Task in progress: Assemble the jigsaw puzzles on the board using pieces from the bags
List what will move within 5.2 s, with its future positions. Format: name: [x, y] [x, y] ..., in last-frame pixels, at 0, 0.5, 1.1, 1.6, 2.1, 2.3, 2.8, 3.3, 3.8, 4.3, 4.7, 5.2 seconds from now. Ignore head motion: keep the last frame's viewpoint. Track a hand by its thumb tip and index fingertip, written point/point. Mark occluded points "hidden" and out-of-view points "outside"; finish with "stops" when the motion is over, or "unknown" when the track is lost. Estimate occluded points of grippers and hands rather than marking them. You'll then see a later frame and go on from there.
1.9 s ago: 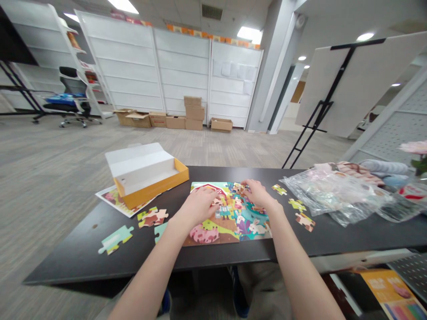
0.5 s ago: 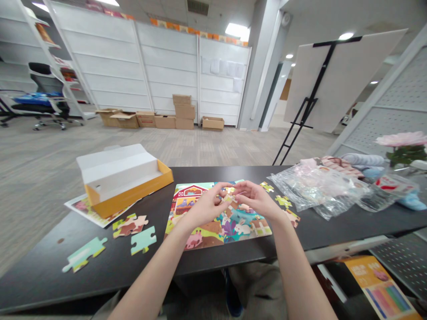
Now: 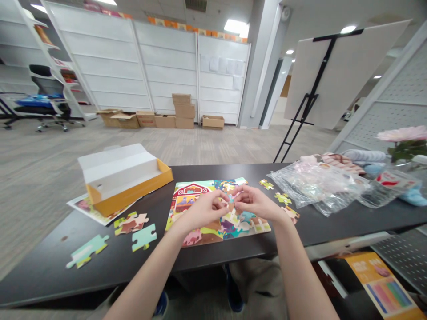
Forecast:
jigsaw piece with white fence and grass: [231, 208] [231, 230] [233, 229] [242, 227] [246, 227] stops
left hand: [230, 211]/[229, 206] [218, 219]/[221, 222] [232, 245]/[228, 226] [237, 235]/[236, 225] [247, 234]/[243, 228] [249, 236]/[249, 227] [248, 236]/[247, 228] [249, 237]/[250, 224] [220, 208]/[221, 198] [150, 203]/[149, 200] [90, 230]/[94, 229] [109, 234]/[113, 228]
right hand: [234, 207]/[233, 198] [228, 222]/[228, 216] [229, 221]/[228, 215] [250, 214]/[252, 209] [256, 221]/[257, 214] [255, 221]/[258, 215] [294, 191]/[293, 194] [288, 198]/[291, 201] [302, 195]/[298, 194] [267, 191]/[269, 192] [258, 192]/[261, 193] [254, 194]/[256, 195]

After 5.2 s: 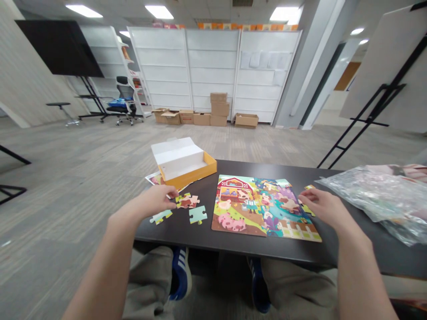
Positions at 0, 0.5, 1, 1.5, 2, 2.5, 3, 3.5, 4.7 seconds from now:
brown and pink jigsaw piece: [190, 202] [194, 194] [205, 185] [218, 181] [244, 186] [268, 189] [271, 194] [279, 199] [271, 209]
left hand: [176, 204]/[176, 201] [193, 199]/[192, 191] [203, 190]/[204, 178] [216, 186]/[218, 178] [239, 191]/[246, 180] [270, 192]/[276, 178] [270, 190]/[268, 183] [264, 199]/[263, 196] [263, 201]/[263, 201]
right hand: [300, 198]/[301, 199] [301, 200]/[302, 201] [301, 199]/[302, 200] [296, 196]/[296, 198] [277, 189]/[277, 193] [277, 184]/[274, 179] [280, 190]/[281, 187] [287, 198]/[286, 195] [277, 206]/[278, 203]

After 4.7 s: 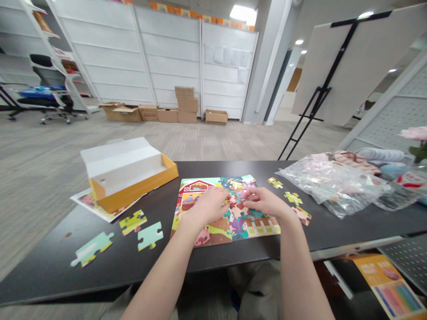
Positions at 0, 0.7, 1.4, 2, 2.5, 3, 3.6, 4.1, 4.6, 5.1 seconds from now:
brown and pink jigsaw piece: [238, 210] [235, 213] [234, 213] [246, 197] [240, 201] [238, 199] [240, 200] [241, 199] stops
left hand: [228, 203]/[229, 203] [222, 201]/[228, 205] [224, 201]/[228, 205] [229, 203]/[228, 205] [227, 203]/[228, 205] [228, 202]/[230, 205] [240, 209]/[238, 202] [242, 204]/[243, 195] [243, 202]/[241, 201] [243, 201]/[240, 202]
right hand: [243, 206]/[244, 202] [240, 208]/[241, 206] [236, 207]/[242, 207] [251, 191]/[252, 192] [249, 193]/[251, 197] [245, 195]/[250, 196] [245, 196]/[250, 196] [249, 193]/[249, 192] [255, 202]/[253, 194] [254, 205]/[260, 199]

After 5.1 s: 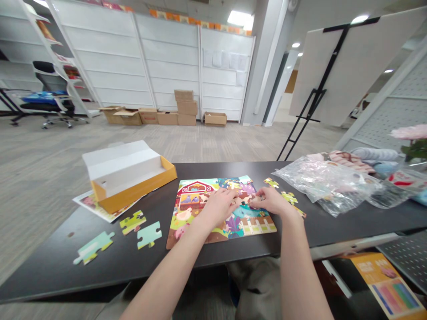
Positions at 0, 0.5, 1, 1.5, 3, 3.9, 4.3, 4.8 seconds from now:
pink jigsaw piece with brown patches: [256, 201] [268, 187] [264, 183] [248, 208] stops
left hand: [239, 201]/[236, 201] [239, 203]/[237, 203] [237, 202]/[234, 208] [235, 203]/[236, 207] [249, 232]/[246, 222] [253, 241]/[251, 223] [253, 240]/[249, 224] [253, 233]/[251, 223]
right hand: [251, 205]/[257, 199] [271, 184]/[272, 185] [268, 180]/[271, 181] [246, 201]/[250, 201] [249, 212]/[248, 205] [258, 198]/[258, 196] [301, 195]/[301, 197] [302, 196]/[299, 196]

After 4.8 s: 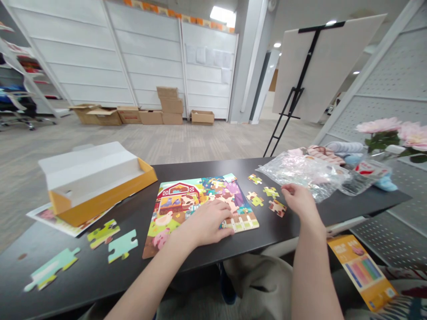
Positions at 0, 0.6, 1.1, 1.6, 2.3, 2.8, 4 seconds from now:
yellow-green and blue jigsaw piece: [217, 184] [217, 184] [217, 184] [217, 184] [218, 183] [200, 195] [216, 231]
left hand: [235, 232]/[234, 221] [223, 214]/[225, 209] [189, 195]/[191, 193] [185, 195]/[186, 192] [179, 200]/[182, 197] [197, 198]/[198, 192] [210, 241]/[211, 230]
right hand: [283, 190]/[281, 191] [269, 193]/[273, 188] [269, 194]/[272, 191] [227, 182]/[226, 181] [222, 188]/[220, 178] [205, 194]/[207, 186] [218, 223]/[223, 221]

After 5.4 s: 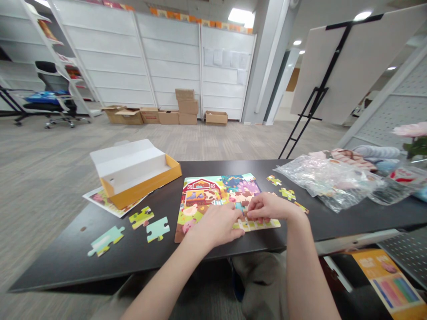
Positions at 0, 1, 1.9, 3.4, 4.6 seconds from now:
left hand: [242, 231]/[241, 220] [237, 235]/[236, 213] [249, 234]/[243, 219] stops
right hand: [245, 219]/[251, 218] [258, 212]/[264, 210] [265, 230]/[259, 214] [268, 230]/[261, 217] [256, 209]/[250, 204]

